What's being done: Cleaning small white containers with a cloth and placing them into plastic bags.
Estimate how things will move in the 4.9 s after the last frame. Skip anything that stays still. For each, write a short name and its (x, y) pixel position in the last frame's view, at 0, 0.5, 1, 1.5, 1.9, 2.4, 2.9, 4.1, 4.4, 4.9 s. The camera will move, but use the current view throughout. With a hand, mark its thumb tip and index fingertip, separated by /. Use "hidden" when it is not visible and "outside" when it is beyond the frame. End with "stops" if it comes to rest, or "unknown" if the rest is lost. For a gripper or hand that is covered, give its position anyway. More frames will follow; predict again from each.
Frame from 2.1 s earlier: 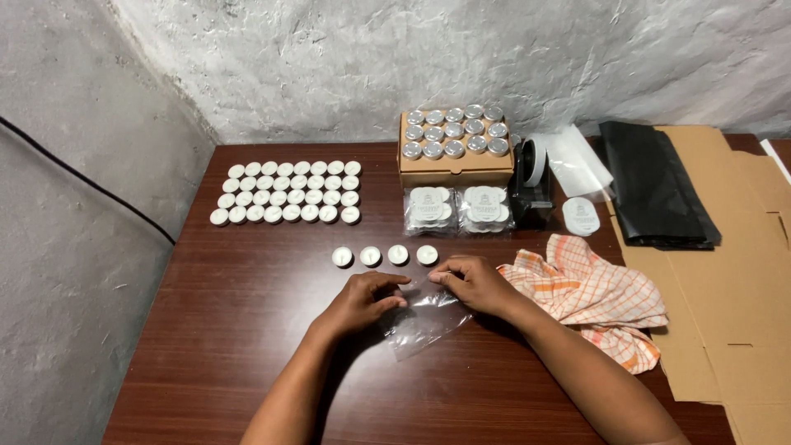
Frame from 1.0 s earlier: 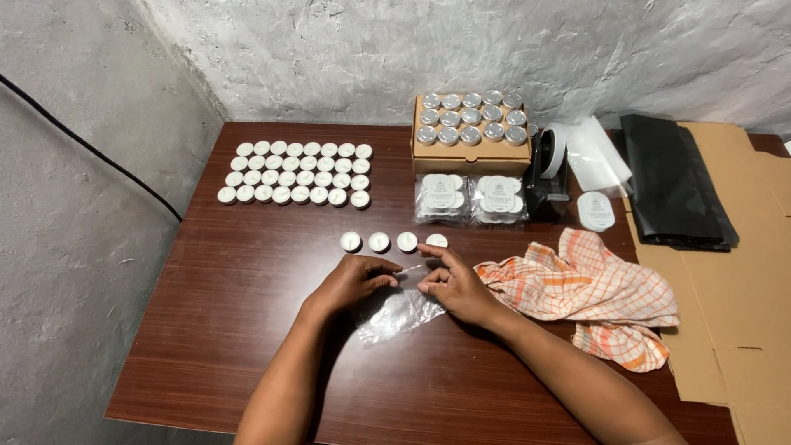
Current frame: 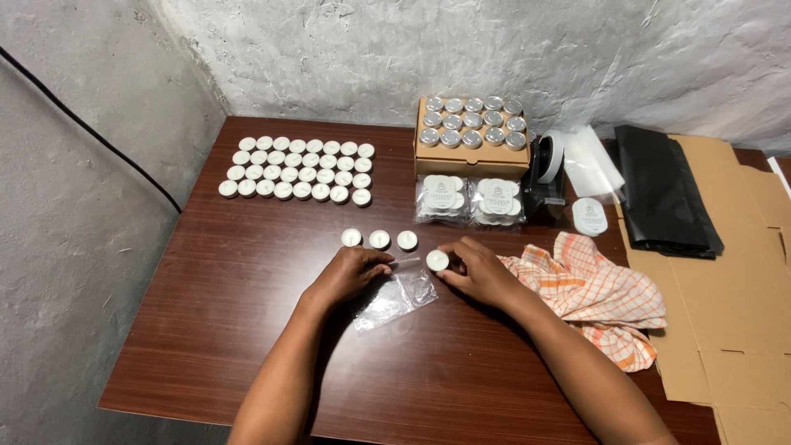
clear plastic bag: (395, 295) (395, 296) (412, 290) (407, 292) (407, 291) (381, 286) (383, 285) (403, 291) (398, 289) (357, 284)
white tealight candle: (436, 260) (434, 275) (444, 278) (446, 289) (404, 298) stops
white tealight candle: (407, 240) (407, 240) (407, 240) (407, 240) (407, 240) (407, 240) (420, 255) (414, 278) (364, 280) (364, 280)
left hand: (392, 269)/(395, 261) (393, 269)/(398, 261) (407, 309)/(401, 259) (421, 319)/(405, 264) (417, 322)/(402, 265) (386, 318)/(364, 259) (389, 317)/(367, 260) (409, 318)/(394, 266) (402, 316)/(388, 265) (357, 313)/(346, 263)
right hand: (442, 276)/(442, 251) (439, 292)/(435, 269) (442, 290)/(437, 269) (437, 297)/(433, 288) (435, 289)/(433, 284) (410, 262)/(413, 228) (423, 269)/(425, 247) (422, 292)/(415, 255) (434, 281)/(431, 255) (434, 272)/(433, 258)

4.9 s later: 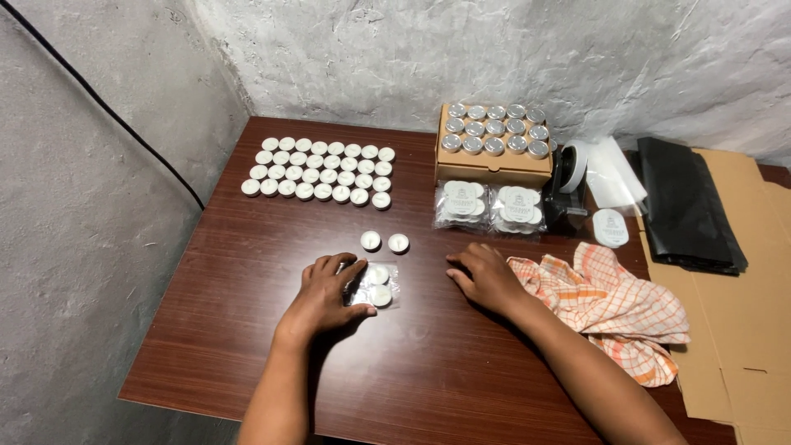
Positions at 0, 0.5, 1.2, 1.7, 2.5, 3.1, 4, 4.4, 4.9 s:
clear plastic bag: (374, 286) (341, 282) (381, 289) (408, 293) (416, 294) (398, 292) (336, 288) (354, 288) (414, 304)
white tealight candle: (381, 295) (381, 295) (381, 295) (381, 295) (415, 300) (314, 298) (314, 298) (314, 298) (406, 309)
white tealight candle: (378, 276) (378, 276) (378, 276) (378, 276) (422, 280) (326, 280) (326, 280) (326, 280) (421, 292)
white tealight candle: (398, 242) (398, 242) (425, 276) (440, 297) (438, 298) (340, 299) (340, 299) (340, 299) (428, 314)
white tealight candle: (371, 240) (371, 240) (371, 240) (371, 240) (371, 240) (371, 240) (366, 240) (389, 256) (442, 292)
left hand: (374, 314)/(364, 264) (340, 308)/(329, 260) (381, 316)/(372, 264) (412, 319)/(400, 267) (419, 321)/(408, 269) (397, 321)/(391, 270) (322, 312)/(323, 270) (340, 311)/(343, 273) (398, 326)/(400, 278)
right hand: (451, 276)/(450, 263) (410, 262)/(412, 237) (429, 290)/(430, 269) (442, 313)/(441, 288) (445, 310)/(443, 296) (443, 294)/(438, 286) (370, 257)/(370, 228) (392, 270)/(395, 250) (447, 306)/(445, 282)

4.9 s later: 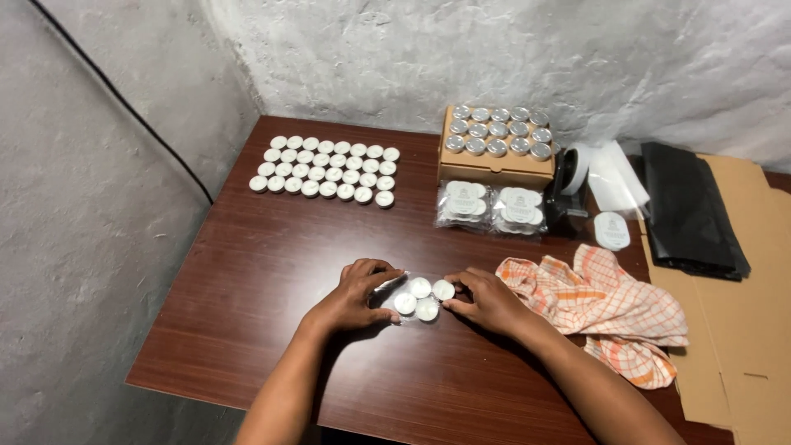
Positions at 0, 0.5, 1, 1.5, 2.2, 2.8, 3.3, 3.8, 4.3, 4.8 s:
clear plastic bag: (414, 302) (433, 298) (434, 299) (427, 298) (428, 297) (425, 297) (424, 298) (423, 298) (424, 297) (433, 295)
white tealight candle: (404, 303) (437, 301) (434, 295) (418, 293) (414, 297) (409, 299) hidden hidden hidden hidden
white tealight candle: (419, 287) (445, 282) (439, 275) (422, 274) hidden hidden hidden hidden hidden hidden
white tealight candle: (426, 309) (458, 306) (451, 304) (437, 299) (434, 301) (428, 302) (419, 302) (419, 302) (421, 302) (427, 302)
white tealight candle: (442, 290) (447, 286) (447, 287) (433, 284) (429, 283) stops
left hand: (398, 323)/(402, 276) (422, 321)/(429, 274) (431, 326)/(426, 269) (433, 324)/(426, 270) (433, 324)/(429, 272) (426, 326)/(423, 268) (430, 326)/(429, 273) (431, 325)/(425, 270) (432, 325)/(426, 268) (436, 319)/(428, 267)
right hand: (447, 305)/(446, 281) (459, 295)/(462, 273) (459, 322)/(462, 296) (446, 314)/(449, 291) (444, 308)/(446, 294) (438, 307)/(442, 294) (430, 308)/(429, 289) (430, 310)/(432, 291) (437, 307)/(437, 292) (461, 292)/(458, 282)

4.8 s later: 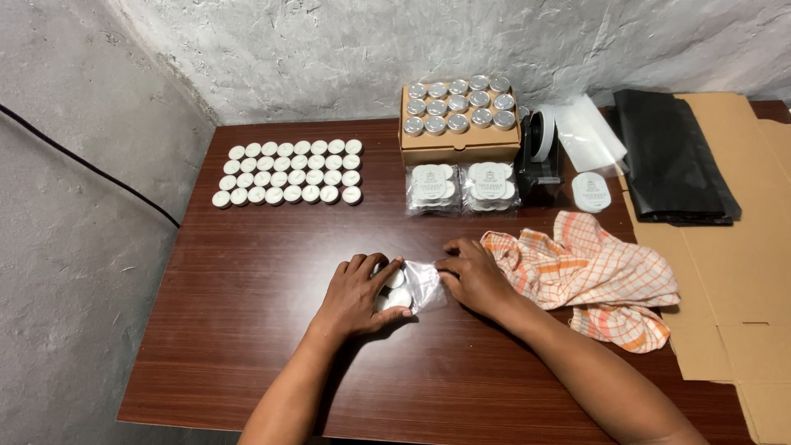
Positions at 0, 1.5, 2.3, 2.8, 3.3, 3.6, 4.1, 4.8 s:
white tealight candle: hidden (384, 311) (390, 307) (387, 306) (388, 303) (397, 302) stops
white tealight candle: (399, 299) (406, 318) (410, 296) (408, 297) (409, 295) (419, 295) stops
white tealight candle: (395, 279) (411, 295) (402, 274) (399, 274) (400, 274) (409, 270) hidden hidden
white oval label: (591, 192) (589, 190) (577, 191) (464, 254) (440, 268) (433, 276) (426, 280) (415, 279)
left hand: (413, 314)/(401, 260) (401, 313)/(386, 255) (371, 287)/(371, 254) (383, 310)/(381, 268) (386, 310)/(382, 268) (396, 308)/(392, 272) (398, 307)/(395, 274) (399, 306)/(399, 288)
right hand: (442, 279)/(437, 269) (587, 191)/(606, 194) (590, 186)/(595, 164) (479, 253)/(472, 234) (462, 263)/(453, 246) (457, 269)/(457, 251) (451, 271)/(451, 249) (456, 273)/(448, 243)

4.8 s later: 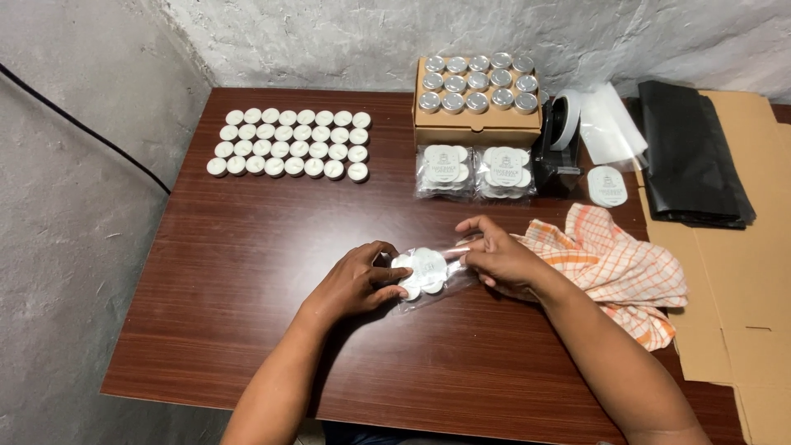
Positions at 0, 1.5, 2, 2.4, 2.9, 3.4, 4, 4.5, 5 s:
clear plastic bag: (428, 274) (431, 280) (432, 291) (439, 295) (437, 298) (439, 288) (435, 250) (433, 243) (436, 262)
white oval label: (425, 267) (421, 276) (428, 301) (438, 310) (436, 309) (438, 288) hidden hidden hidden
left hand: (407, 293)/(407, 275) (411, 302)/(409, 273) (432, 328)/(402, 308) (429, 305)/(418, 307) (408, 279)/(404, 279) (411, 260)/(411, 260) (407, 239)/(410, 233) (404, 233)/(397, 220) (407, 283)/(408, 251)
right hand: (466, 263)/(460, 230) (592, 207)/(583, 206) (476, 279)/(469, 281) (472, 272)/(475, 275) (458, 271)/(456, 271) (467, 251)/(464, 250) (469, 235)/(463, 225) (469, 229)/(464, 222) (468, 270)/(463, 271)

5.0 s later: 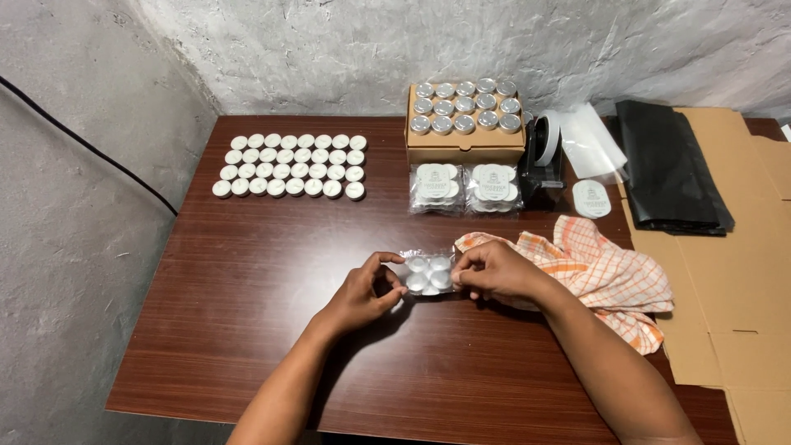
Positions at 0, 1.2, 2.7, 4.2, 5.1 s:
piece of clear tape: hidden hidden (549, 169) (547, 202) (431, 267)
left hand: (401, 293)/(402, 263) (414, 292)/(418, 288) (421, 296)/(425, 287) (420, 291)/(423, 287) (417, 289)/(419, 285)
right hand: (459, 280)/(454, 281) (454, 282)/(452, 284) (551, 169)/(559, 183) (550, 205)/(547, 201) (435, 270)/(433, 263)

